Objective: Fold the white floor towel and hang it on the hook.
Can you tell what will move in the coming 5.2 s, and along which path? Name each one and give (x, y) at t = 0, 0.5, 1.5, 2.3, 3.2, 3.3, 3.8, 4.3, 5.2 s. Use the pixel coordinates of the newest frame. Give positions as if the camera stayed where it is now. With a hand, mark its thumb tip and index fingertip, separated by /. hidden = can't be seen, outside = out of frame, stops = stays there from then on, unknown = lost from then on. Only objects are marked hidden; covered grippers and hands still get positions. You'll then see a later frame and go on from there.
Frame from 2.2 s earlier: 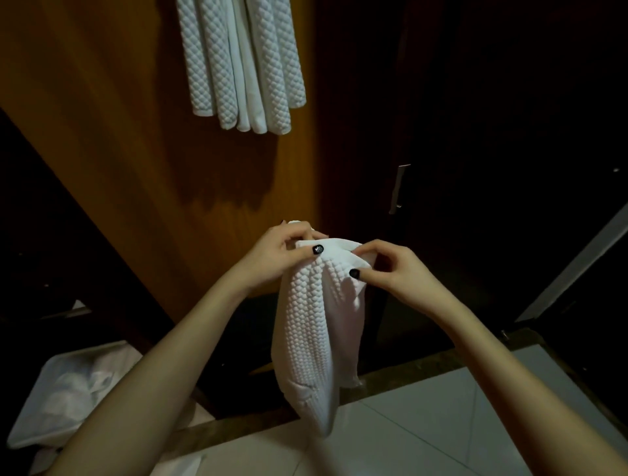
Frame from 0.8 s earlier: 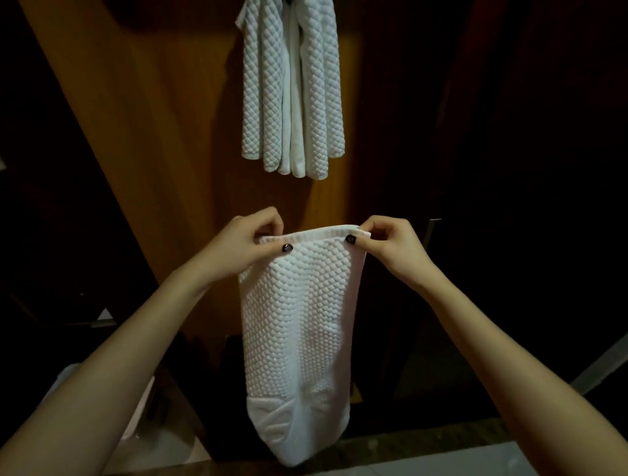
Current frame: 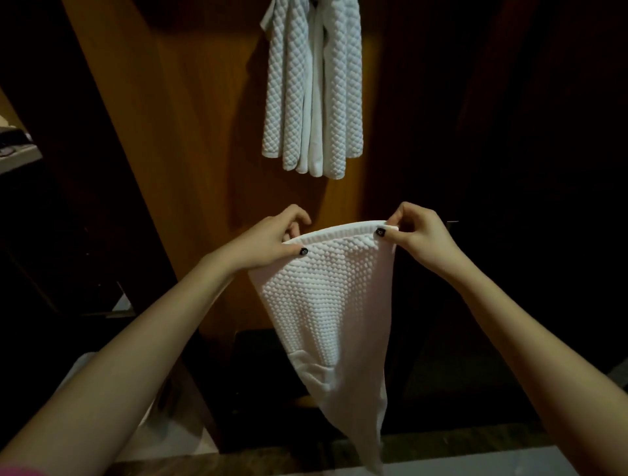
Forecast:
white textured floor towel: (336, 314) (365, 328) (371, 339) (388, 355) (354, 329) (348, 324) (329, 322) (331, 301) (355, 254)
left hand: (307, 251)/(308, 234) (336, 263)/(340, 264) (361, 263)/(364, 256) (371, 272)/(373, 277) (373, 253)/(346, 247) (361, 245)/(338, 242) (324, 227)/(301, 227) (311, 202)/(287, 198) (347, 148)/(344, 137)
right hand: (378, 228)/(388, 231) (391, 237)/(399, 241) (410, 258)/(418, 260) (423, 269)/(431, 270) (393, 239)/(394, 244) (382, 230)/(385, 236) (354, 220)/(365, 224) (350, 195)/(363, 199) (398, 171)/(397, 178)

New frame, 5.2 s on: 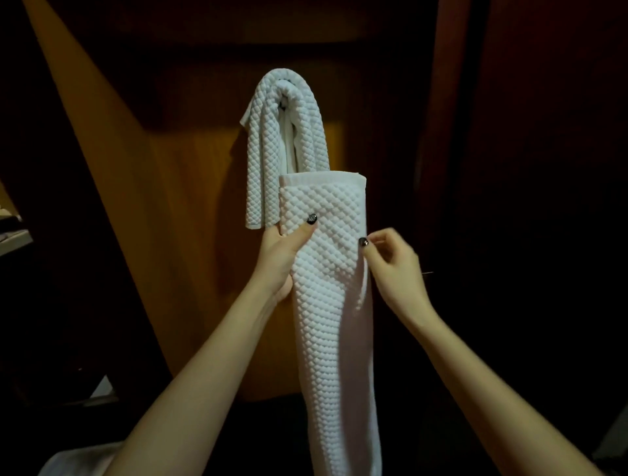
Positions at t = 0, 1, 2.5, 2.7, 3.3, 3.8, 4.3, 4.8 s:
white textured floor towel: (334, 319) (298, 289) (308, 314) (316, 336) (302, 328) (310, 338) (302, 322) (296, 320)
left hand: (316, 225)/(314, 215) (270, 174)/(272, 170) (286, 232)/(293, 231) (286, 246)/(293, 241) (281, 255)/(288, 247) (277, 257)/(290, 256) (274, 253)/(283, 246) (272, 258)/(274, 245)
right hand: (362, 241)/(362, 247) (334, 255)/(334, 276) (312, 253)/(329, 271) (318, 253)/(332, 270) (309, 282)/(302, 267) (311, 270)/(299, 250) (311, 282)/(306, 267) (316, 288)/(320, 284)

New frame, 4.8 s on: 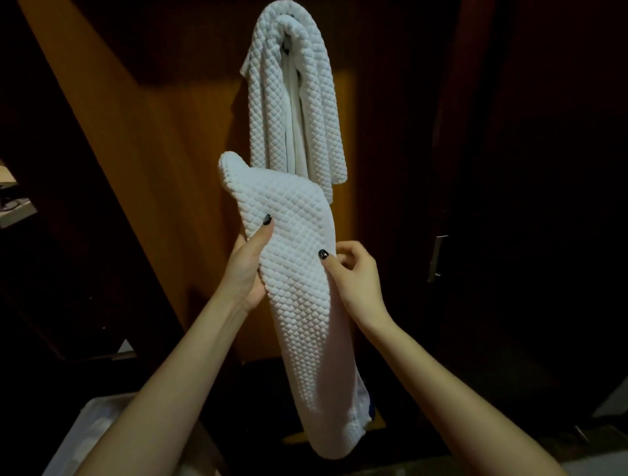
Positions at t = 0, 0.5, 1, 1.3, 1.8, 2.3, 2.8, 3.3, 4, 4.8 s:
white textured floor towel: (302, 285) (300, 286) (302, 297) (310, 312) (308, 284) (309, 283) (310, 281) (306, 306) (311, 335) (309, 316)
left hand: (276, 220)/(278, 206) (274, 207)/(264, 186) (259, 206)/(277, 206) (282, 226)/(292, 218) (280, 214)/(292, 202) (283, 212)/(293, 200) (287, 212)/(294, 201) (271, 205)/(285, 201) (281, 262)/(292, 258) (279, 243)/(291, 236)
right hand: (323, 252)/(327, 248) (322, 238)/(326, 261) (318, 223)/(324, 244) (322, 217)/(333, 239) (327, 260)/(332, 266) (337, 244)/(341, 252) (334, 246)/(345, 243) (317, 264)/(313, 267) (308, 260)/(305, 276) (316, 297)/(304, 286)

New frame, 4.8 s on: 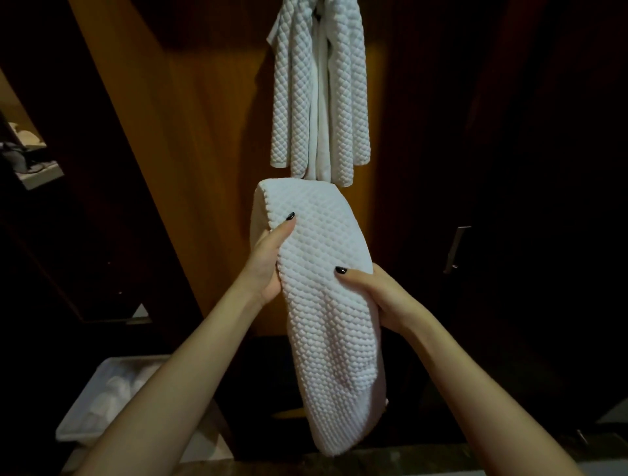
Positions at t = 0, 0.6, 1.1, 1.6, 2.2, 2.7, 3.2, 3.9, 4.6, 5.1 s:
white textured floor towel: (324, 294) (310, 261) (322, 263) (323, 265) (322, 287) (321, 292) (329, 259) (335, 183) outside outside
left hand: (299, 218)/(311, 212) (285, 202)/(301, 197) (291, 187)/(310, 183) (302, 187)/(316, 184) (290, 200)/(290, 194) (276, 199)/(279, 197) (276, 199)/(283, 199) (316, 154)/(307, 142) outside outside
right hand: (333, 275)/(321, 263) (343, 274)/(344, 261) (351, 258)/(353, 244) (347, 263)/(339, 264) (345, 289)/(338, 301) (360, 324)/(355, 332) (390, 280)/(398, 282) (359, 198)/(353, 211) outside/(390, 3) outside

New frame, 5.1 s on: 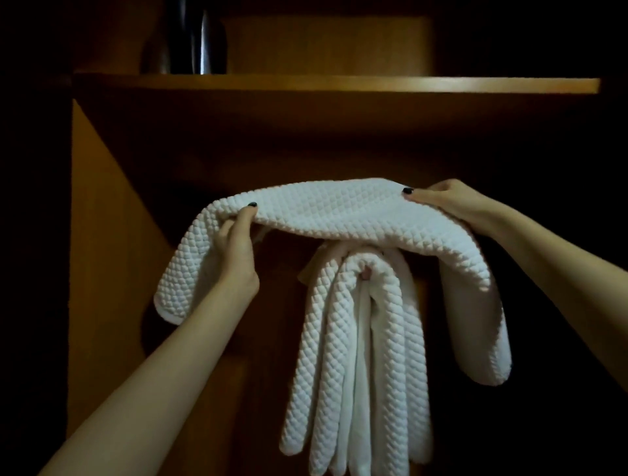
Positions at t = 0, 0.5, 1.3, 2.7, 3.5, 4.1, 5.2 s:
white textured floor towel: (339, 211) (331, 212) (348, 223) (338, 237) (267, 453) stops
left hand: (257, 201)/(261, 207) (270, 206)/(272, 224) (294, 257)/(294, 264) (300, 289)/(302, 272) (273, 464)/(269, 438) unknown
right hand: (402, 195)/(411, 215) (390, 203)/(392, 212) (380, 225)/(376, 230) (395, 265)/(384, 263) (420, 472)/(424, 446) unknown

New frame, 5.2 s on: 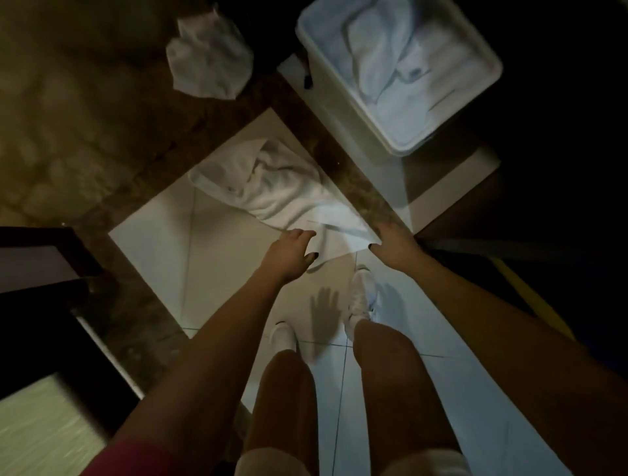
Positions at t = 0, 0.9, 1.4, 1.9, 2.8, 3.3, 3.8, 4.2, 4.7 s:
white textured floor towel: (280, 194) (280, 195) (285, 208) (380, 376) outside hidden hidden hidden hidden
left hand: (315, 252)/(311, 230) (307, 256)/(306, 249) (343, 299)/(327, 252) outside unknown
right hand: (370, 243)/(376, 221) (353, 240)/(350, 238) (343, 250)/(334, 240) outside unknown

